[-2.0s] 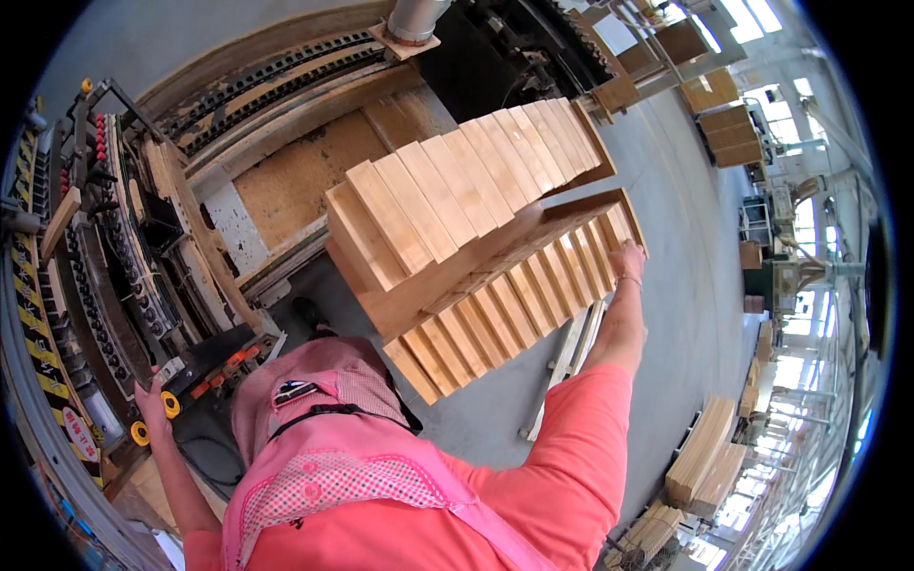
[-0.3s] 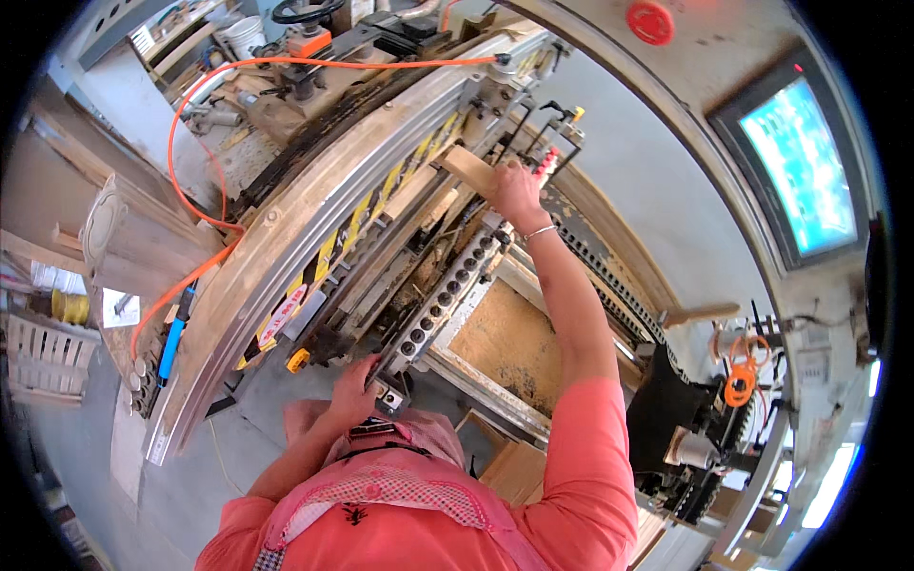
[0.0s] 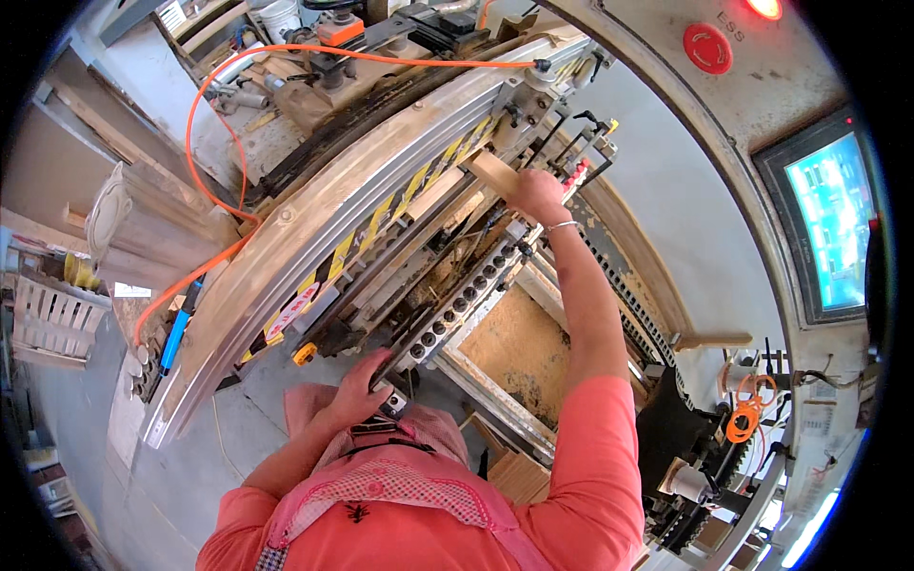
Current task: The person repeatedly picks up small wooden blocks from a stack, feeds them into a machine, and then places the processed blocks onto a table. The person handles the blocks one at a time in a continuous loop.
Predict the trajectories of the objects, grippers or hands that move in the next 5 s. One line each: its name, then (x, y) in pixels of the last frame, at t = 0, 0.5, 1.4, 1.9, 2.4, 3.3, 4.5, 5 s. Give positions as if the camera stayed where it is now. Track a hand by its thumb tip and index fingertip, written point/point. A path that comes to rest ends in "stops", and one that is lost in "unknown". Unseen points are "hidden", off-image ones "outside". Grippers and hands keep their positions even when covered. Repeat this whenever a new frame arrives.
small wooden block: (487, 178) (416, 328) (392, 357) (394, 357) (390, 358) (388, 354) (213, 411) (175, 393)
small wooden block: (498, 174) (455, 323) (497, 174) (497, 172) (493, 172) (492, 169) (512, 163) (592, 171)
left hand: (386, 385)/(387, 353) (454, 347)/(453, 316) (403, 356)/(402, 343) (404, 356)/(405, 343) (400, 358)/(401, 345) (396, 355)/(398, 342) (204, 414)/(203, 409) (168, 395)/(169, 394)
right hand: (519, 200)/(526, 193) (474, 353)/(482, 328) (502, 201)/(518, 185) (501, 196)/(523, 189) (496, 195)/(519, 188) (492, 188)/(510, 181) (511, 176)/(528, 164) (569, 224)/(578, 202)

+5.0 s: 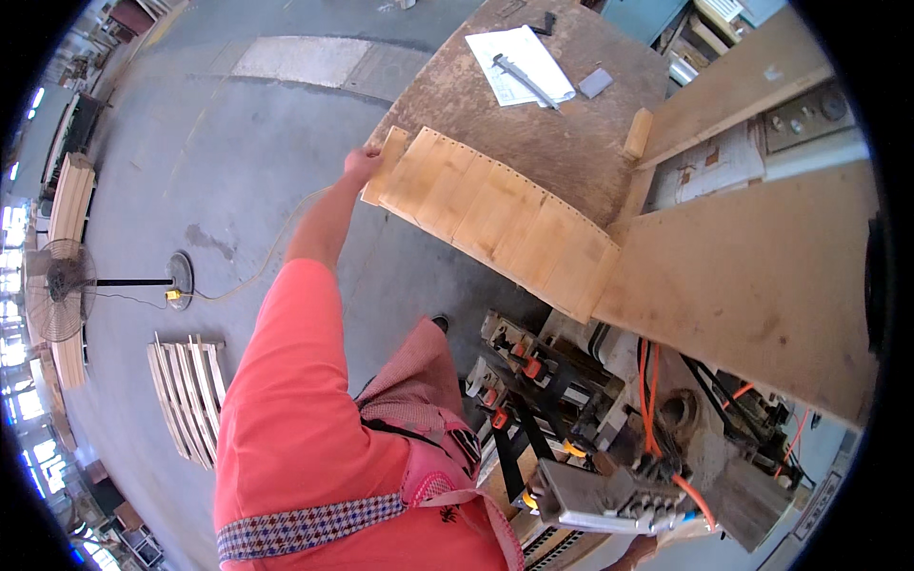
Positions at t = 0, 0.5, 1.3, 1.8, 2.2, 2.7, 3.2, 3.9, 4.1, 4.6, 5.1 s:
small wooden block: (386, 164) (407, 172) hidden hidden hidden hidden hidden hidden hidden hidden hidden
small wooden block: (685, 531) (686, 514) (686, 483) (687, 472) stops
left hand: (380, 157)/(378, 153) (396, 155)/(403, 160) (524, 462)/(536, 449) (547, 488)/(564, 478) (544, 485)/(562, 475) (543, 486)/(564, 477) (540, 487)/(564, 478) (536, 485)/(561, 475) (537, 484)/(562, 476) (537, 484)/(561, 476) (539, 491)/(563, 483)
right hand: (650, 525)/(664, 525) (608, 566)/(620, 566) (673, 495)/(682, 499) (672, 487)/(678, 489) stops

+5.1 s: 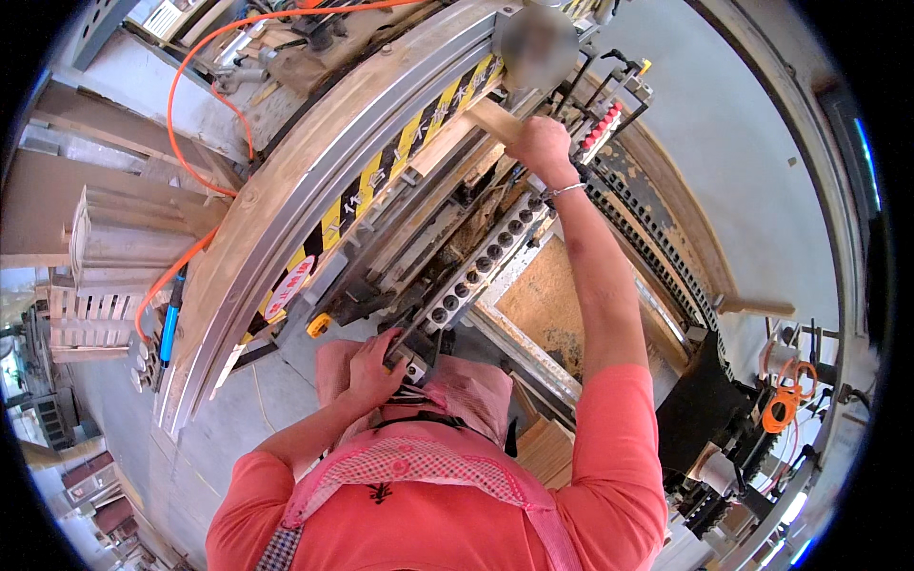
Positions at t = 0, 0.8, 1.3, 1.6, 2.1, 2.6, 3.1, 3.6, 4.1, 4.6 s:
small wooden block: (498, 123) (503, 123) (517, 135) (517, 135) (517, 135) (517, 135) (517, 135) (517, 135) (497, 171) (427, 307)
small wooden block: hidden hidden (454, 525) (458, 505) (460, 496) (482, 508) (557, 294) (504, 126) (512, 166) (503, 200)
left hand: (402, 361)/(398, 332) (394, 348)/(391, 315) (402, 330)/(400, 296) (399, 317)/(399, 283) (400, 315)/(401, 284) (404, 325)/(406, 291) (400, 345)/(402, 315) (396, 354)/(398, 329) (426, 322)/(415, 278) (446, 308)/(444, 290)
right hand: (510, 148)/(530, 139) (513, 144)/(531, 131) (454, 476)/(462, 478) (436, 504)/(445, 507) (447, 493)/(460, 501) (470, 503)/(488, 512) (564, 312)/(585, 292) (523, 147)/(534, 134) (532, 203)/(541, 181) (527, 239)/(542, 215)

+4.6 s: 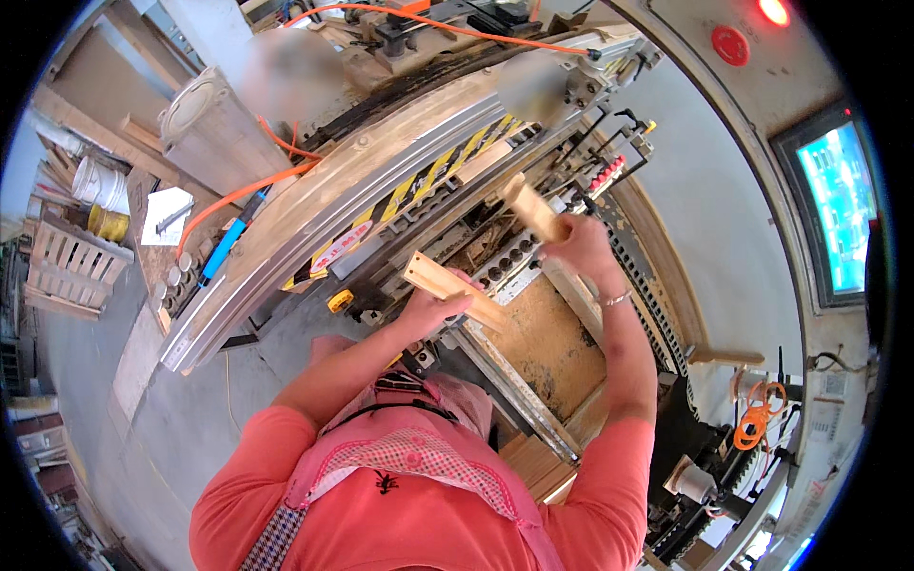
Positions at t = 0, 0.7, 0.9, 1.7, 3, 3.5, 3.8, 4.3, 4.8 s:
small wooden block: (456, 293) (432, 304) (434, 303) (436, 302) (435, 301) (424, 300) (389, 322) (311, 349) (174, 373)
small wooden block: (536, 210) (531, 159) (531, 159) (535, 157) (530, 157) (530, 157) (534, 157) (543, 156) (576, 185)
left hand: (468, 299)/(468, 284) (443, 308)/(446, 298) (443, 308)/(447, 297) (449, 305)/(450, 294) (442, 307)/(442, 295) (429, 307)/(432, 294) (391, 324)/(398, 311) (317, 354)/(306, 338) (177, 373)/(177, 370)
right hand: (544, 250)/(557, 232) (538, 187)/(553, 176) (538, 184)/(555, 177) (548, 186)/(562, 179) (537, 181)/(551, 175) (539, 180)/(553, 174) (540, 179)/(556, 174) (546, 176)/(560, 166) (557, 216)/(572, 206)

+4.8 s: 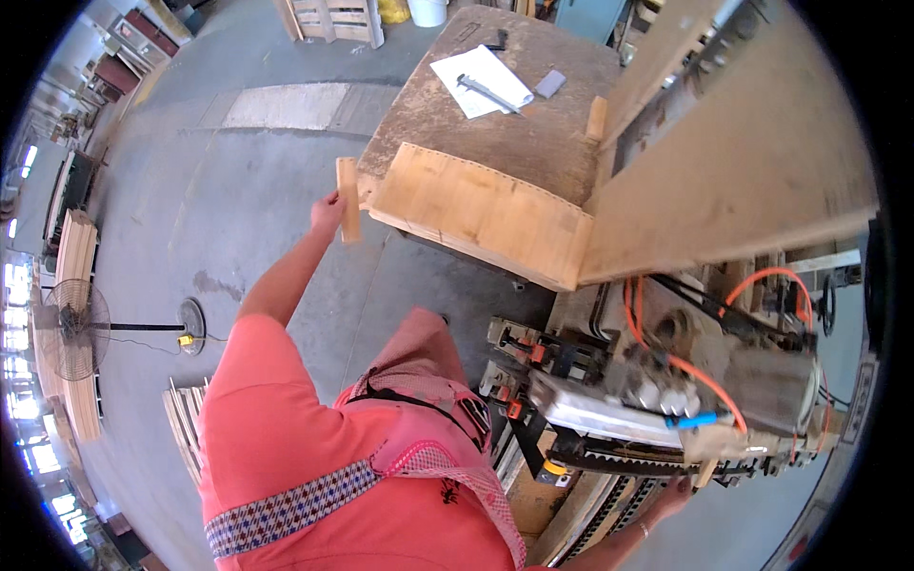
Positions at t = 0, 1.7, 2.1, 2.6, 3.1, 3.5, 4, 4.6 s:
small wooden block: (348, 200) (384, 172) hidden hidden hidden hidden hidden hidden
small wooden block: (704, 473) (713, 459) (714, 440) (716, 438) (717, 435) (716, 434) (716, 432) (718, 457)
left hand: (347, 199)/(346, 194) (366, 239)/(371, 240) (578, 461)/(587, 459) (585, 464)/(594, 466) (586, 463)/(596, 465) (587, 464)/(598, 467) (584, 461)/(595, 464) (585, 465)/(595, 476)
right hand: (679, 473)/(687, 476) (675, 494)/(682, 495) (697, 452)/(708, 455) (700, 452)/(706, 457) (702, 449)/(707, 454) (702, 445)/(708, 454) (702, 445)/(708, 453) (696, 471)/(707, 481)

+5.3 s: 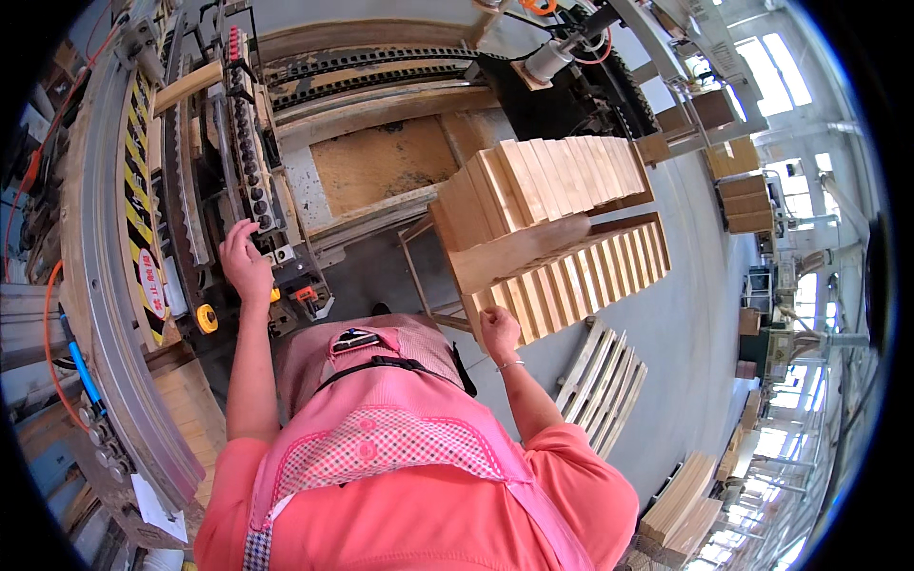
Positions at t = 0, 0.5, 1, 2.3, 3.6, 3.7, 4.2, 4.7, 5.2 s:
small wooden block: (187, 86) (187, 86) (187, 86) (187, 86) (255, 230) stops
small wooden block: (488, 308) (501, 307) (492, 312) (181, 97) stops
left hand: (247, 243)/(254, 227) (242, 242)/(249, 227) (245, 243)/(251, 226) (261, 241)/(259, 230) (264, 222)/(247, 215) stops
right hand: (484, 314)/(488, 312) (497, 332)/(507, 324) (491, 331)/(507, 325) (202, 96)/(204, 82) (207, 100)/(209, 86) (204, 102)/(207, 86) (197, 106)/(204, 86) stops

